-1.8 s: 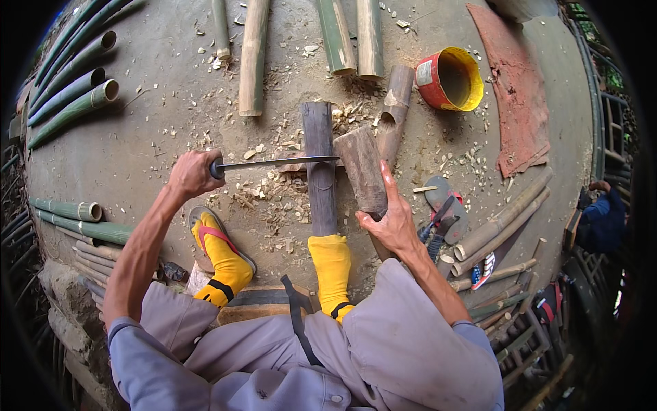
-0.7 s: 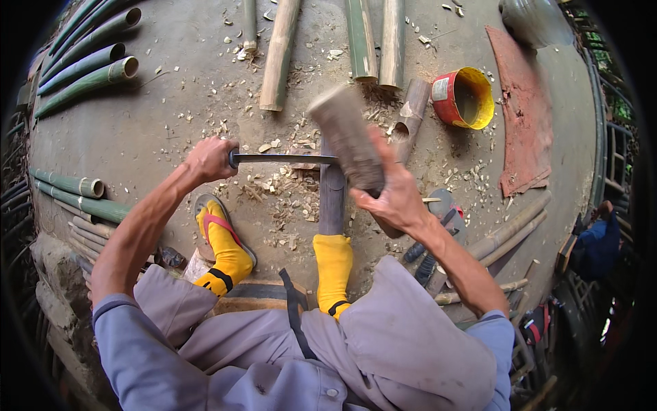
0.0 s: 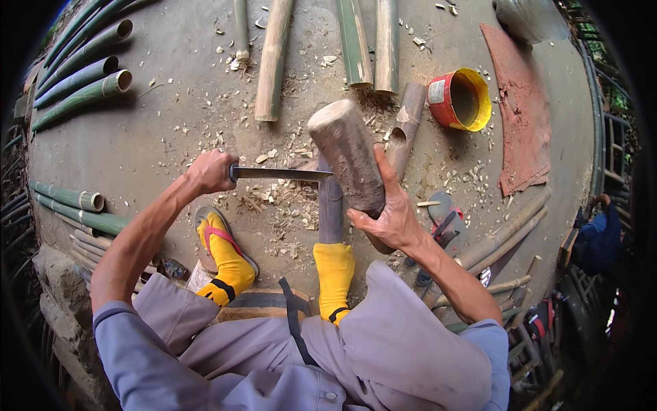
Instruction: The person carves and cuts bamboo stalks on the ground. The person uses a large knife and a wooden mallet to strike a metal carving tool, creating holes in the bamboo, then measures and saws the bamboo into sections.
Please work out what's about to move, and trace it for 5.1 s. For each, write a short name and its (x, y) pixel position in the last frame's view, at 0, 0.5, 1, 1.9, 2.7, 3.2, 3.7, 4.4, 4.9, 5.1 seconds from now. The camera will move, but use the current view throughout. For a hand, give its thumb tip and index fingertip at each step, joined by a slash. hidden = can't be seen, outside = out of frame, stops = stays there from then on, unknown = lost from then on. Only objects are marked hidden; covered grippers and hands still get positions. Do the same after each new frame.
large long-bladed knife: (269, 174) (285, 233) (279, 199) (270, 194) (273, 192) (267, 186) (279, 169) (276, 165) stops
wooden log mallet: (356, 172) (413, 191) (394, 215) (354, 223) (320, 293) (342, 210) (405, 196) (385, 190) (366, 173) (362, 172)
left hand: (230, 182)/(227, 173) (239, 208)/(237, 205) (232, 200)/(231, 192) (225, 191)/(224, 184) (224, 187)/(226, 179) (226, 200)/(226, 190) (231, 185)/(227, 176) (230, 178)/(224, 171) stops
right hand: (354, 214)/(380, 144) (401, 213)/(438, 167) (381, 244)/(417, 201) (377, 246)/(355, 217) (351, 270)/(322, 297) (362, 229)/(337, 204) (397, 220)/(426, 171) (380, 221)/(406, 165) (364, 207)/(384, 145) (361, 200)/(371, 132)

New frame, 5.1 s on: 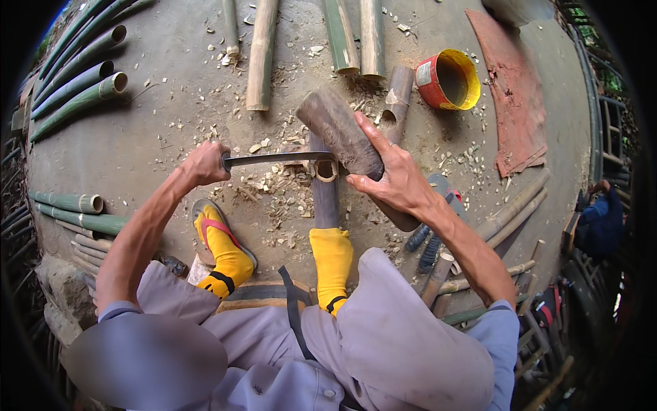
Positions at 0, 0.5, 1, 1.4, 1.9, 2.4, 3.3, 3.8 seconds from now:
large long-bladed knife: (269, 157) (273, 159) (284, 201) (275, 178) (265, 118) (268, 121) (278, 182) (305, 122)
wooden log mallet: (354, 152) (352, 138) (397, 162) (355, 216) (383, 171) (400, 181) (393, 185) (359, 220)
left hand: (225, 170)/(220, 165) (227, 173)/(223, 167) (234, 193)/(235, 184) (226, 174)/(230, 168) (241, 168)/(236, 157) (234, 163)/(227, 155) (230, 177)/(232, 170) (291, 188)/(284, 180)
right hand: (355, 181)/(361, 112) (346, 184)/(377, 113) (391, 184)/(417, 131) (364, 243)/(381, 219) (373, 202)/(411, 152) (388, 207)/(426, 160) (377, 229)/(415, 187) (362, 253)/(381, 221)

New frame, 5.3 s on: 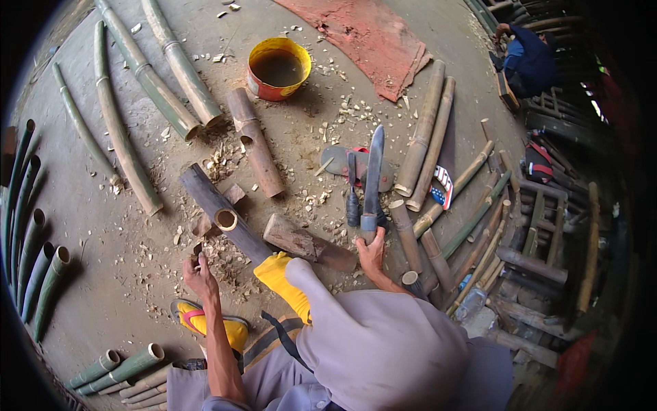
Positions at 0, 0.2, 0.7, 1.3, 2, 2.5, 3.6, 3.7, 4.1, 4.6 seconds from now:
large long-bladed knife: (372, 190) (389, 203) (382, 202) stops
curved carving knife with wrapped handle: (381, 214) (381, 214) (381, 214) (381, 214) (381, 214) (381, 214) (381, 214) (381, 214) (373, 201) (316, 91)
small thin bamboo stick: (323, 166) (323, 166) (323, 166) (323, 172) (263, 237) (231, 257) (229, 251) (229, 249) hidden hidden
small dark bamboo chip: (197, 250) (200, 244) (201, 243) (232, 235) (276, 233) hidden hidden hidden hidden hidden
left hand: (201, 253)/(200, 257) (203, 250)/(201, 255) (204, 248)/(203, 257) (238, 241)/(236, 238) (274, 241)/(271, 230) (243, 243)/(236, 239) (240, 243)/(231, 238) (240, 243)/(231, 237) (240, 242)/(232, 238) (247, 239)/(235, 238)
right hand: (358, 235)/(375, 225) (376, 242)/(391, 237) (380, 226)/(388, 214) (331, 171)/(325, 164) (281, 235)/(285, 230) (316, 65)/(330, 39) (371, 228)/(380, 208) (370, 228)/(382, 206) (371, 224)/(384, 208) (328, 106)/(335, 88)

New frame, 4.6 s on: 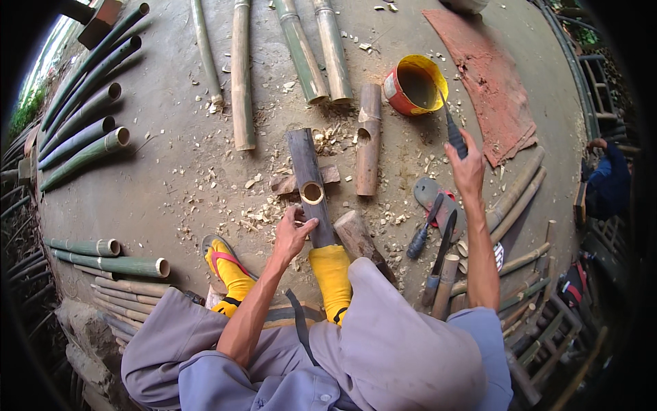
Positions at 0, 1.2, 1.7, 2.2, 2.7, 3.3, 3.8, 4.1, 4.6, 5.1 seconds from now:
curved carving knife with wrapped handle: (453, 129) (306, 163) (314, 159) (308, 129) (307, 188) (294, 135) (297, 160) (312, 169) (283, 197) (260, 187)
left hand: (315, 220)/(303, 213) (340, 208)/(357, 211) (345, 199)/(356, 208) (313, 189)/(324, 175) (331, 217)/(341, 230) (321, 187)/(336, 177) (336, 190)/(349, 192) (328, 206)/(355, 198) (323, 265)/(316, 249) (261, 243)/(258, 228)
right hand: (448, 145)/(459, 132) (375, 229)/(347, 210) (360, 223)/(349, 196) (336, 183)/(341, 178) (343, 246)/(340, 225) (344, 188)/(337, 178) (357, 204)/(348, 190) (357, 208)/(347, 199) (319, 253)/(307, 242) (274, 228)/(261, 219)

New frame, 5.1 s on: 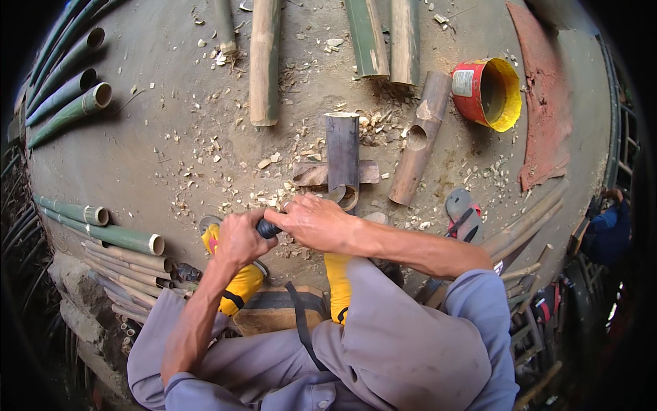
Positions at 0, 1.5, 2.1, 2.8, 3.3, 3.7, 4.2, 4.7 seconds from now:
curved carving knife with wrapped handle: (293, 216) (295, 241) (325, 267) (302, 190) (287, 222) (289, 202) (295, 243) (298, 231)
left hand: (273, 238)/(270, 218) (274, 255)/(274, 240) (331, 281)/(319, 273) (272, 181)/(278, 170) (268, 240)/(267, 222) (262, 209)/(262, 195) (287, 263)/(283, 244) (286, 253)/(280, 235)
right hand: (292, 228)/(277, 215) (303, 245)/(285, 225) (327, 267)/(326, 265) (305, 200)/(302, 173) (288, 226)/(275, 216) (301, 209)/(285, 187) (302, 247)/(289, 236) (298, 238)/(289, 230)

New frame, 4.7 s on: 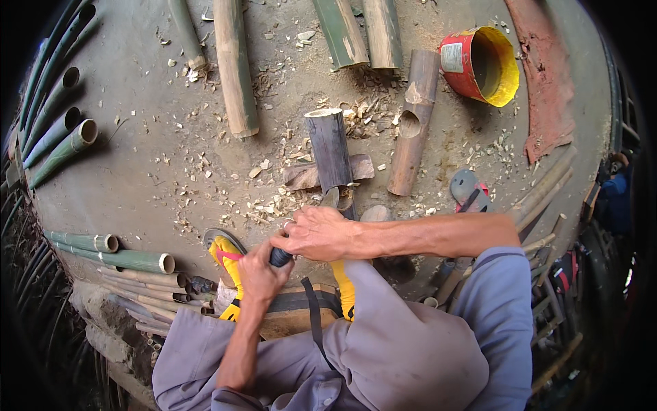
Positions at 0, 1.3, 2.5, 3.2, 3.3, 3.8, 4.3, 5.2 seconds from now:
curved carving knife with wrapped handle: (298, 235) (369, 226) (393, 204) (350, 232) (349, 231) (381, 172) (366, 198) (287, 240)
left hand: (289, 259)/(280, 242) (379, 208)/(372, 219) (376, 198)/(392, 193) (348, 221)/(358, 232) (351, 219)/(357, 231) (343, 188)/(362, 169) (399, 247)/(386, 214) (276, 262)/(272, 243)
right hand: (298, 243)/(287, 236) (369, 240)/(373, 207) (407, 208)/(376, 194) (352, 255)/(357, 230) (353, 251)/(356, 226) (370, 191)/(366, 178) (369, 240)/(375, 180) (298, 239)/(282, 230)

